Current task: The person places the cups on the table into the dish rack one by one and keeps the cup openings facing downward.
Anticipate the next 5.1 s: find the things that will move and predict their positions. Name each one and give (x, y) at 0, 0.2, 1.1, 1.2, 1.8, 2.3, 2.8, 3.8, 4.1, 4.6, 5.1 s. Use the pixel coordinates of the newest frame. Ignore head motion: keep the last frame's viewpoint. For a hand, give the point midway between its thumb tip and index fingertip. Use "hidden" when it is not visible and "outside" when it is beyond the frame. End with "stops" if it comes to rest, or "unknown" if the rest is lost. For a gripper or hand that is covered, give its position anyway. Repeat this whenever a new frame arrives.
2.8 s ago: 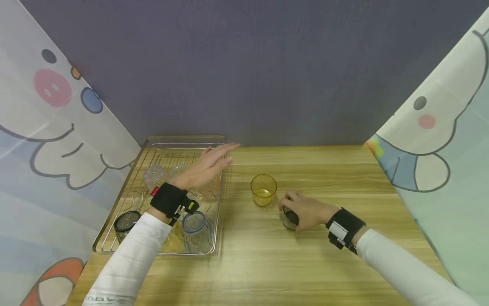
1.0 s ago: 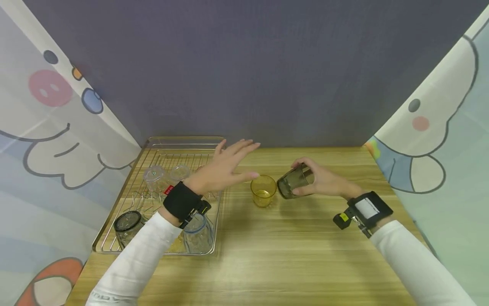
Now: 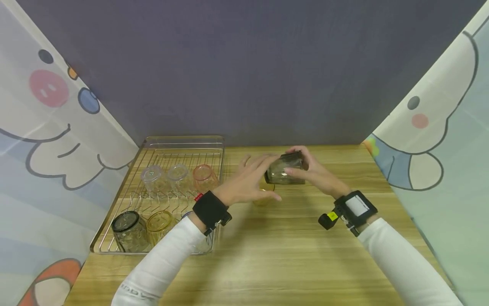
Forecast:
smoky gray glass cup: (285, 169) (284, 169) (272, 167) (271, 167) (260, 165) (239, 159) (227, 150) (210, 137) (208, 136) (199, 141) hidden
left hand: (281, 178) (283, 175) (261, 151) (261, 151) (249, 149) (226, 142) (212, 135) (196, 121) (194, 120) (187, 125) unknown
right hand: (288, 162) (287, 161) (274, 158) (273, 159) (294, 148) (311, 144) (312, 142) (271, 154) (267, 158) (255, 170) unknown

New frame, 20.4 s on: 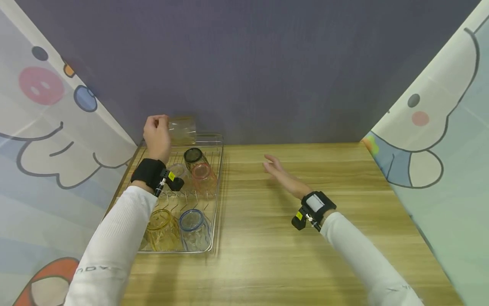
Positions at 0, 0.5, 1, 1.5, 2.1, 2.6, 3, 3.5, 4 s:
yellow glass cup: (181, 131) (177, 132) (175, 138) (173, 148) (174, 155) (175, 158) (175, 160) (175, 161) hidden
left hand: (160, 114) (152, 117) (155, 123) (158, 134) (161, 141) (168, 147) (171, 150) (175, 151) unknown
right hand: (265, 160) (252, 167) (242, 180) (239, 188) unknown

